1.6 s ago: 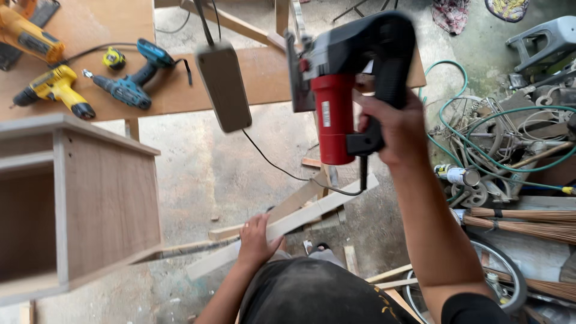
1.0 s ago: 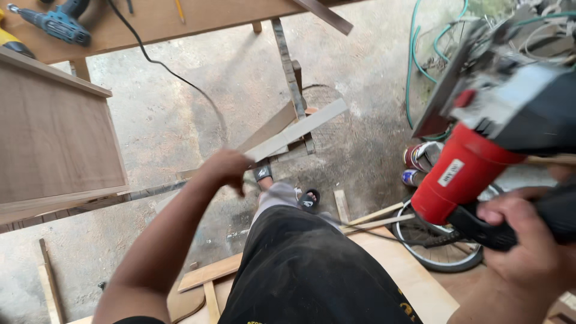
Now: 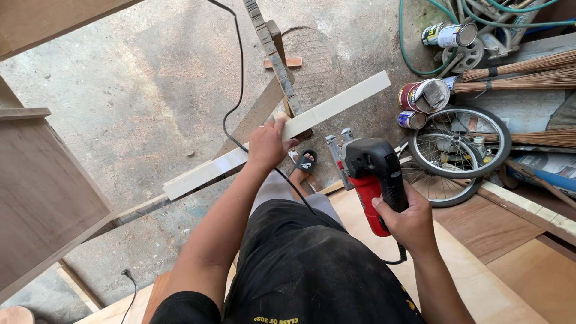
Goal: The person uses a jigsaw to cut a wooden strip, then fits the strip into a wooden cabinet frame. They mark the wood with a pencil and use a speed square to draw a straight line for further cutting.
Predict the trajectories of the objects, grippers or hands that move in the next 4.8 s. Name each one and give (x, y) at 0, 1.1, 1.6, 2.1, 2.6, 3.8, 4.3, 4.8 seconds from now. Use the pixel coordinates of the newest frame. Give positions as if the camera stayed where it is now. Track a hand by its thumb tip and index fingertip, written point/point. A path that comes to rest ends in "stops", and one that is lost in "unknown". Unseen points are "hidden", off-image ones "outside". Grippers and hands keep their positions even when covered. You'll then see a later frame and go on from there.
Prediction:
red and black jigsaw: (369, 178) (345, 159) (340, 145) (336, 140) (337, 135) stops
long pale wooden strip: (281, 133) (286, 134) (289, 130) stops
left hand: (295, 142)/(284, 123) (312, 131)/(293, 127) stops
right hand: (377, 198)/(382, 198) (351, 189)/(358, 181) (344, 172)/(357, 158) (336, 170)/(360, 135) (334, 158)/(356, 125) (336, 154)/(354, 123) stops

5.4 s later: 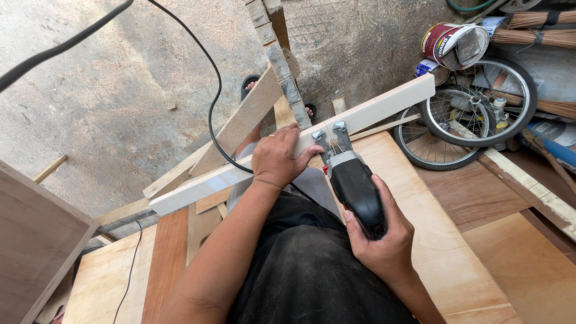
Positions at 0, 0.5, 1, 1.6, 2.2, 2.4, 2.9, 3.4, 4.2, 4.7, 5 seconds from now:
long pale wooden strip: (293, 144) (293, 145) (291, 147) (288, 149) (283, 150) stops
right hand: (349, 213)/(377, 178) (348, 212)/(377, 177) (348, 210)/(376, 177) (347, 209)/(374, 175) (349, 209)/(376, 173) (350, 210)/(377, 174) (348, 209)/(374, 173) (349, 207)/(376, 172) (347, 203)/(374, 169) (346, 201)/(373, 166) (345, 200)/(371, 165)

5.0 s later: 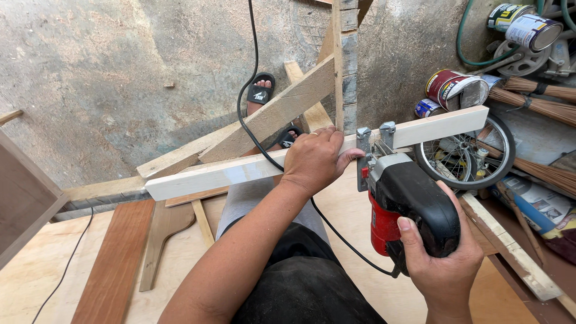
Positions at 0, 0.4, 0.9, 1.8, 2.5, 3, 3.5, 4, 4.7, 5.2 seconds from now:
red and black jigsaw: (405, 198) (405, 196) (400, 195) (395, 185) (397, 173) (415, 173) hidden hidden hidden hidden
long pale wooden strip: (318, 153) (316, 154) (314, 155) (313, 155) (314, 153) (253, 169) (253, 171) (372, 155) outside outside
left hand: (364, 152)/(337, 144) (363, 153)/(339, 143) (364, 153)/(338, 143) (364, 153)/(337, 143) (364, 152)/(338, 141) (354, 150)/(340, 134) (331, 168)/(331, 139) (446, 128)/(397, 92) outside outside
right hand: (404, 220)/(439, 186) (404, 217)/(440, 184) (405, 214)/(441, 181) (406, 209)/(441, 173) (406, 206)/(441, 169) (400, 205)/(443, 172) (422, 230)/(450, 165) outside unknown

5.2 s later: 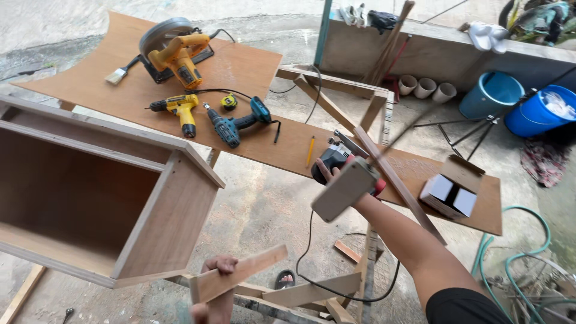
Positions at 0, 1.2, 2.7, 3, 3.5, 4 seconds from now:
long pale wooden strip: (239, 274) (288, 323) outside outside outside outside
left hand: (194, 309)/(227, 273) outside outside outside outside outside
right hand: (332, 173)/(318, 161) (324, 296)/(316, 281) outside outside outside outside

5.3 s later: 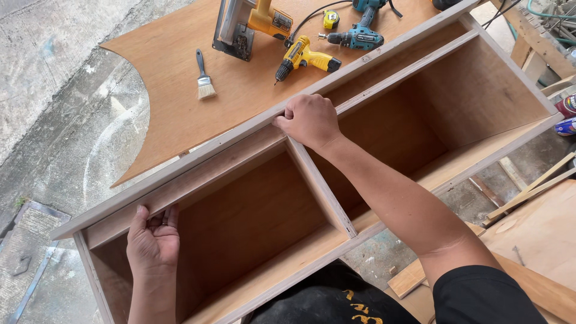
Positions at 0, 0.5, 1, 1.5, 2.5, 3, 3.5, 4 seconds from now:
left hand: (143, 207)/(142, 205) (139, 207)/(142, 206) (140, 205)/(140, 208) (116, 208)/(127, 204) (73, 230)/(123, 225) (96, 214)/(127, 214) (91, 216)/(122, 219) (90, 218)/(125, 217)
right hand: (277, 121)/(292, 127) (276, 158)/(260, 108) (271, 152)/(253, 110) (278, 145)/(261, 108) (278, 146)/(260, 110) (274, 150)/(252, 104) (275, 158)/(256, 103) (280, 147)/(256, 107)

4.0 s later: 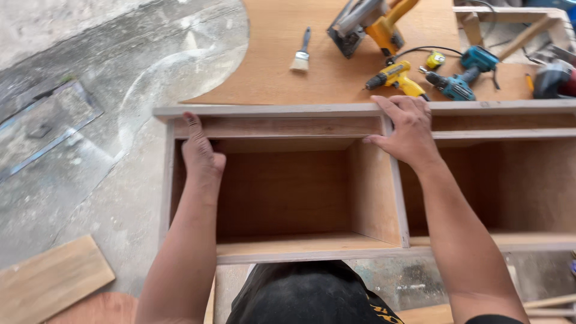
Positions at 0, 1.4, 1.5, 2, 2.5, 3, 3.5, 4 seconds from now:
left hand: (187, 115)/(200, 132) (209, 120)/(206, 125) (208, 120)/(205, 124) (222, 119)/(218, 124) (245, 121)/(240, 124) (242, 123)/(237, 125) (240, 122)/(234, 124) (240, 121)/(233, 123)
right hand: (369, 142)/(373, 98) (368, 140)/(372, 100) (369, 140)/(373, 100) (371, 140)/(374, 99) (378, 139)/(379, 95) (408, 110)/(398, 94) stops

